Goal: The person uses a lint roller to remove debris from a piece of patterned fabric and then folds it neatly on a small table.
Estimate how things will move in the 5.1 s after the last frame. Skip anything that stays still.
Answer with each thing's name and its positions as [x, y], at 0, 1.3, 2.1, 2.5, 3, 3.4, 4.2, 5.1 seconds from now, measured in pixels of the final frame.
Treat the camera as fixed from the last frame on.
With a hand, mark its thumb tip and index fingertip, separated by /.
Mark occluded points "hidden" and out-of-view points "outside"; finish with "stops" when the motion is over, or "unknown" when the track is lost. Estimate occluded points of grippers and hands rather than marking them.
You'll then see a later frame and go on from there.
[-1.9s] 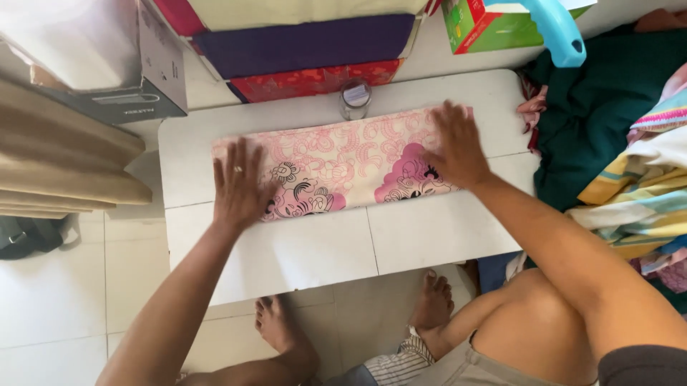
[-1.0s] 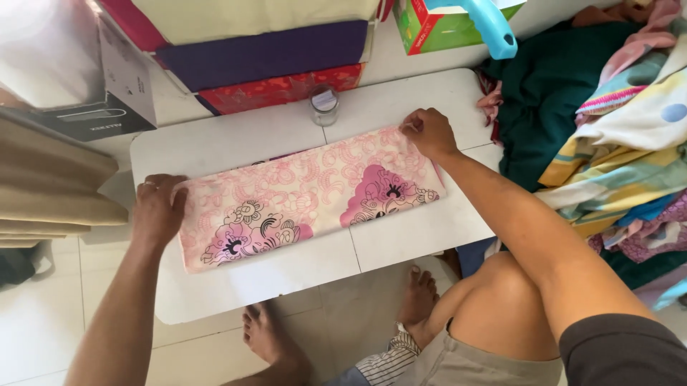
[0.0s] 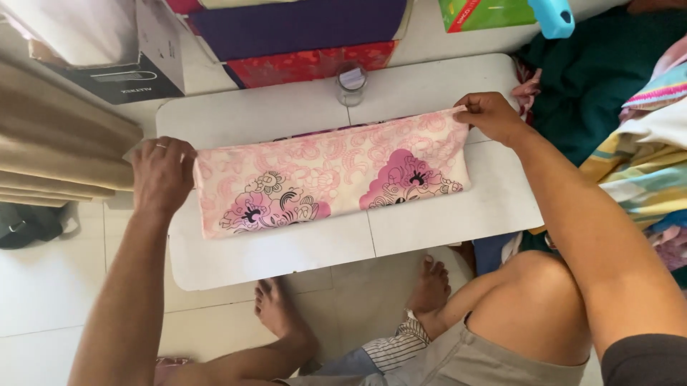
blue-handled lint roller: [545, 6] outside [444, 121] [441, 115] [441, 121] [445, 118] [366, 189] [452, 167]
left hand: [190, 154]/[188, 154] [351, 189]/[329, 152] [356, 186]/[331, 150] stops
right hand: [457, 116]/[453, 111] outside [455, 140]/[454, 116] [454, 135]/[453, 112] [454, 131]/[447, 113] [452, 143]/[451, 122] [402, 188]/[370, 178] [493, 154]/[462, 153]

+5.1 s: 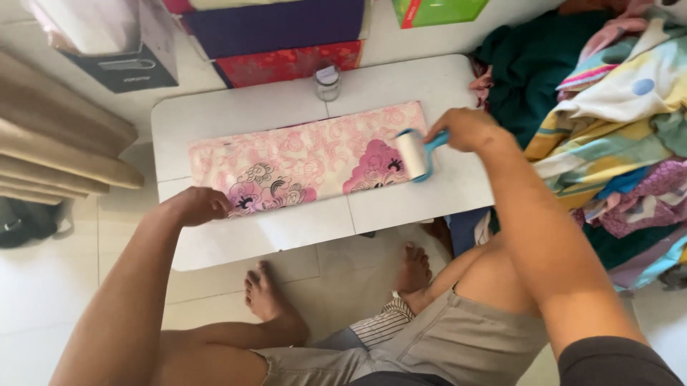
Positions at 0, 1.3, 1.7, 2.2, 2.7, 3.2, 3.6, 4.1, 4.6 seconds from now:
blue-handled lint roller: [423, 152] [204, 211] [245, 201] [396, 167] [389, 146] [230, 180] [220, 179] [397, 142] [369, 136]
left hand: [222, 216]/[227, 212] [186, 189]/[193, 177] [208, 205]/[207, 184] [206, 215]/[206, 191] [205, 209]/[208, 192] [173, 190]/[175, 182] [181, 206]/[192, 183] [202, 202]/[204, 193] [199, 198]/[202, 186]
right hand: [457, 139]/[431, 141] [226, 210]/[207, 207] [274, 201]/[251, 197] [426, 169]/[407, 160] [413, 148]/[402, 140] [248, 175]/[231, 174] [248, 177]/[223, 173] [423, 142]/[413, 133] [398, 135]/[378, 126]

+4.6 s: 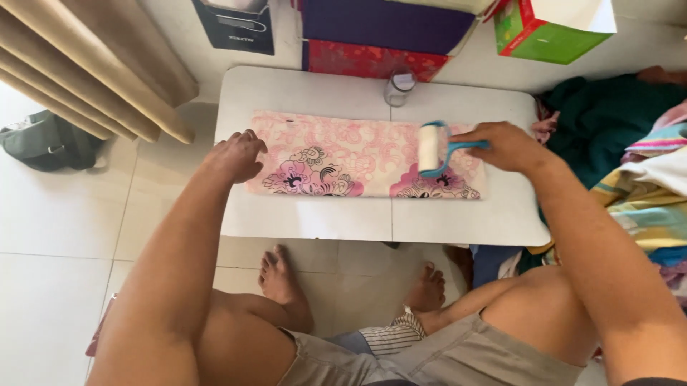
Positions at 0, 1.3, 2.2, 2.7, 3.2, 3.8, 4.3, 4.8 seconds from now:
blue-handled lint roller: [440, 148] [412, 142] [473, 165] [479, 141] [479, 138] [436, 163] [476, 184] [438, 181]
left hand: [258, 164]/[262, 154] [261, 174]/[263, 151] [272, 171]/[273, 161] [272, 172]/[272, 160] [271, 173]/[271, 160] [260, 183]/[275, 160] [258, 187]/[273, 160] [250, 187]/[259, 174]
right hand: [470, 153]/[452, 140] [440, 147]/[421, 136] [494, 172]/[496, 171] [500, 150]/[500, 147] [496, 150]/[498, 148] [457, 174]/[440, 160] [502, 194]/[484, 177] [460, 187]/[445, 179]

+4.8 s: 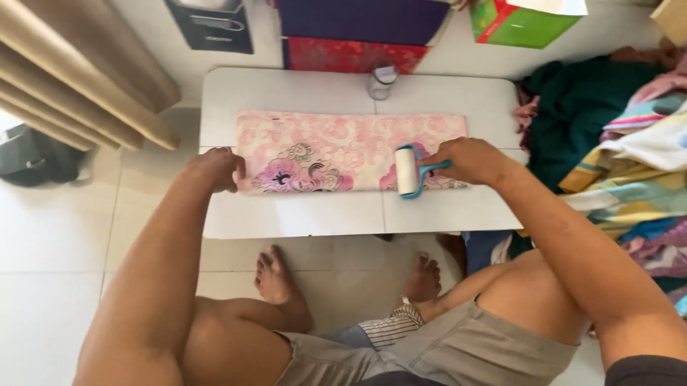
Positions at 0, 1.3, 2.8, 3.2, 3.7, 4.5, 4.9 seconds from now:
blue-handled lint roller: [416, 170] [442, 170] [331, 137] [448, 138] [455, 151] [452, 136] [462, 165]
left hand: [232, 190]/[241, 177] [231, 182]/[241, 176] [233, 174]/[244, 158] [239, 172]/[244, 162] [263, 168]/[266, 138] stops
right hand: [438, 175]/[423, 168] [468, 177]/[453, 166] [355, 141]/[342, 135] [473, 139]/[458, 132] [475, 154]/[471, 145] [474, 142]/[476, 140] [485, 166]/[485, 170]

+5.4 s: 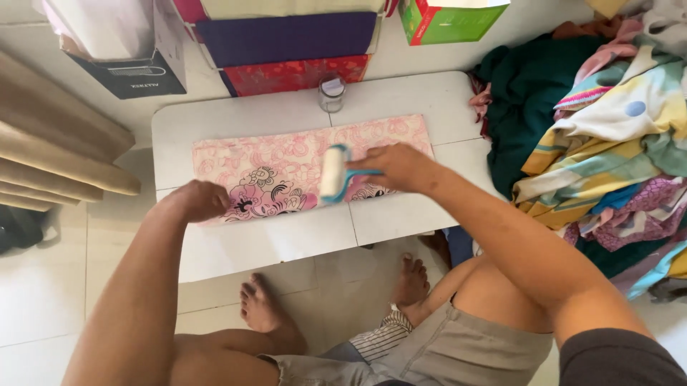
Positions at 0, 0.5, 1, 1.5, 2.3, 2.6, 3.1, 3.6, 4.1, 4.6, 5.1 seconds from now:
blue-handled lint roller: [342, 174] [410, 177] [380, 172] [226, 207] [408, 168] [437, 160] [288, 168] [217, 169] [376, 139] [441, 140] outside
left hand: [220, 209]/[226, 208] [213, 208]/[226, 210] [202, 211]/[215, 210] [188, 203]/[196, 194] [197, 211]/[201, 203] [196, 211]/[200, 203] [186, 194]/[190, 181] [185, 202]/[198, 181] [206, 210]/[204, 191] [208, 195]/[208, 186] [219, 181]/[229, 173]
right hand: [365, 176]/[347, 166] [437, 182]/[417, 172] [400, 175]/[386, 167] [246, 206]/[229, 203] [432, 172]/[417, 161] [460, 159]/[443, 151] [305, 166]/[290, 162] [240, 168]/[215, 162] [398, 139]/[387, 135] [466, 143]/[451, 128] [495, 20]/outside

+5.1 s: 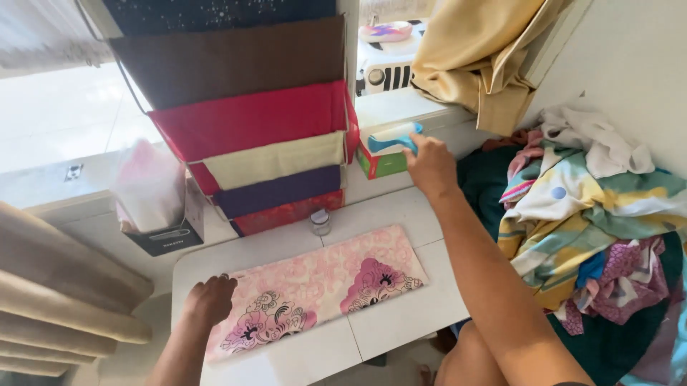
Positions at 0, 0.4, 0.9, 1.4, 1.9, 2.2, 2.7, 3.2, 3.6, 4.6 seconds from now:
pink floral patterned fabric: [319, 286] [319, 286] [317, 277] [317, 279] [310, 240] [320, 288] stops
blue-handled lint roller: [396, 139] [391, 146] [391, 146] [391, 146] [391, 146] [391, 146] [391, 146] [391, 146] [392, 157] [340, 258]
left hand: [220, 298]/[229, 290] [226, 282]/[230, 265] [216, 280]/[230, 260] [205, 286]/[209, 277] [190, 295]/[192, 288] [224, 375]/[229, 356] [227, 355]/[232, 304] [219, 351]/[228, 294] [246, 312]/[248, 285] [289, 329]/[287, 283]
right hand: [408, 151]/[414, 136] [349, 199]/[352, 192] [380, 234]/[378, 225] [403, 230]/[398, 226] [418, 224]/[411, 217] [418, 296]/[413, 282] [406, 285]/[373, 254] [395, 267]/[372, 242] [387, 166]/[405, 135] [360, 252]/[347, 247]

